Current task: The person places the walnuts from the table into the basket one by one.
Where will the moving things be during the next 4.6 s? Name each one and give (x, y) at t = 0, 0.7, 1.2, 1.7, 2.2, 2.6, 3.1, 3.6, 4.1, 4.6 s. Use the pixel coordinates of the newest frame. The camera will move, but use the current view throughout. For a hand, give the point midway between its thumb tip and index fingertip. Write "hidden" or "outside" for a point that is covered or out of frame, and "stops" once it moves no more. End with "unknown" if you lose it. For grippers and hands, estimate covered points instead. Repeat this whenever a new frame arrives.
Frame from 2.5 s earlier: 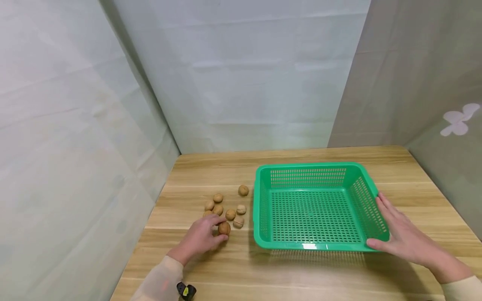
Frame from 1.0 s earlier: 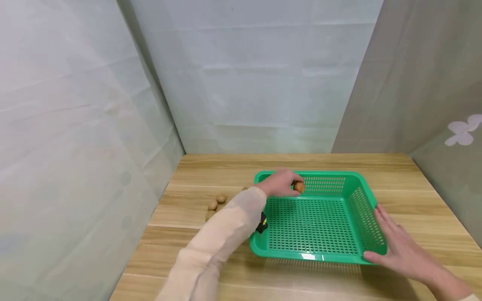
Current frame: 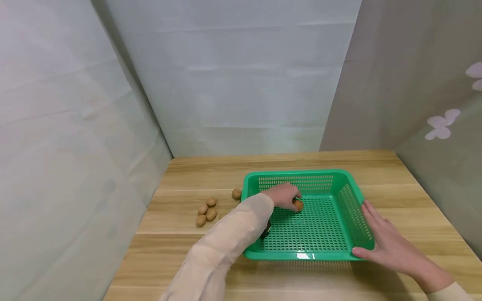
light brown walnut: (200, 221) (200, 221) (200, 221) (200, 221) (201, 221) (209, 212) (227, 200) (259, 180) (281, 176) (290, 190)
left hand: (294, 205) (222, 182) (190, 215) (194, 223) (193, 223) (201, 214) (219, 201) (251, 183) (275, 179) (284, 193)

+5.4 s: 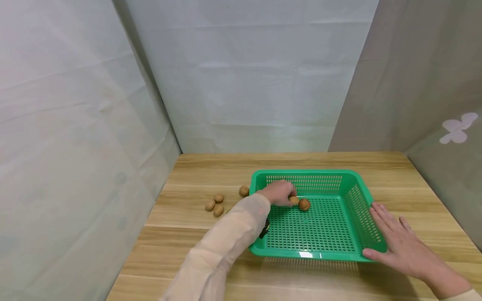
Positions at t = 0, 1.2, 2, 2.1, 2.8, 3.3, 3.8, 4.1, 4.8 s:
light brown walnut: (210, 205) (210, 205) (210, 205) (210, 205) (210, 205) (212, 203) (210, 201) (217, 194) (267, 177)
left hand: (286, 204) (267, 175) (202, 187) (199, 192) (202, 204) (205, 205) (203, 202) (210, 195) (261, 179)

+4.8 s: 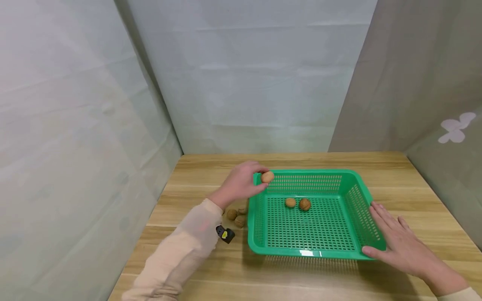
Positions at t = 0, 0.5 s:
light brown walnut: (267, 177) (298, 171)
left hand: (261, 179) (293, 175)

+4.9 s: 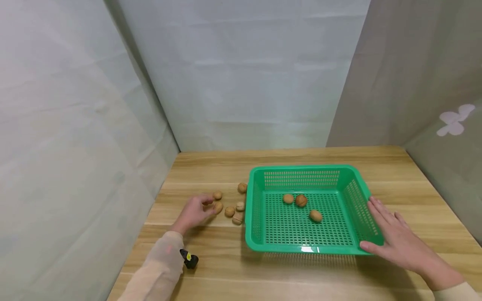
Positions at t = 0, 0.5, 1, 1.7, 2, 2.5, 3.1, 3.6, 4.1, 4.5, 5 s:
light brown walnut: (218, 207) (218, 207) (217, 207) (233, 189) (255, 182) (285, 173) (296, 181) (296, 191) stops
left hand: (208, 206) (211, 208) (210, 208) (228, 190) (250, 184) (280, 174) (292, 184) (291, 194) (290, 198) (290, 199) (289, 194)

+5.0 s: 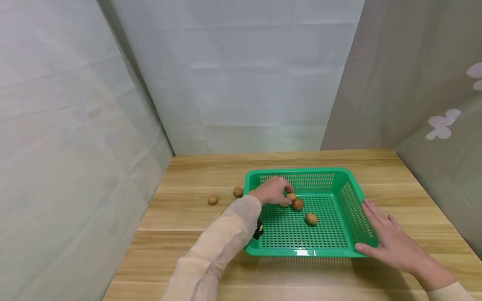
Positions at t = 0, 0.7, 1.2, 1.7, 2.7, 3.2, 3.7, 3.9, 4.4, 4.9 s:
light brown walnut: (226, 216) (226, 216) (226, 216) (226, 216) (225, 216) (225, 211) (238, 200) (250, 197) (283, 186) (300, 183)
left hand: (285, 197) (248, 176) (216, 199) (213, 214) (218, 219) (218, 213) (231, 202) (243, 200) (276, 188) (293, 185)

